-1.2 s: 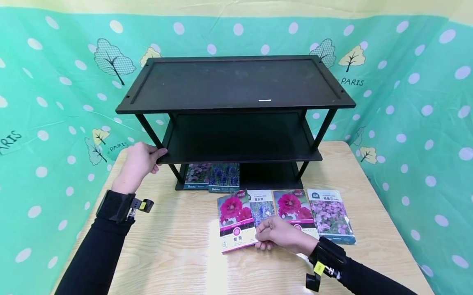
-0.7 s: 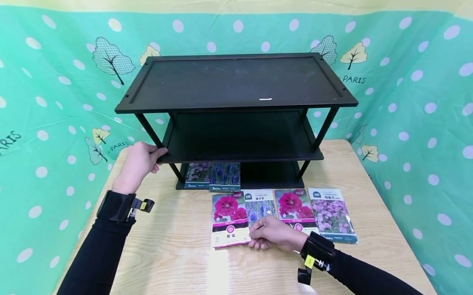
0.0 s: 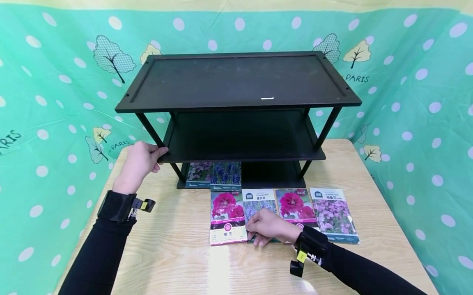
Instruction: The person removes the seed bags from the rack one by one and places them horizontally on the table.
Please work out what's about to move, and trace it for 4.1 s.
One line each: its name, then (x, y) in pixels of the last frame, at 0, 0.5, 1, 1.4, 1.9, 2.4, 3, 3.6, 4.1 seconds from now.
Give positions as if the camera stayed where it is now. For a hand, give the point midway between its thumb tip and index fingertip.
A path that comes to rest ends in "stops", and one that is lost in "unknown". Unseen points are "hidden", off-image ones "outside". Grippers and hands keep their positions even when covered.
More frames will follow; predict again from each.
blue lavender seed packet: (226, 173) (226, 173) (226, 173) (225, 173) (226, 174) (228, 173) (224, 175) (206, 208) (194, 215)
right hand: (245, 233) (245, 212) (244, 190) (242, 187) (242, 189) (248, 186) (245, 187) (223, 229) (210, 236)

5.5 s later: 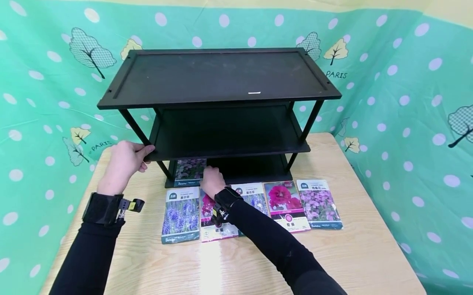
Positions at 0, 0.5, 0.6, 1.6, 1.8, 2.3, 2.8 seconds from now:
purple flower seed packet: (190, 170) (190, 170) (189, 170) (193, 186) (183, 202) (156, 215) (147, 214)
right hand: (203, 180) (207, 177) (208, 176) (208, 205) (200, 220) (169, 236) (160, 236)

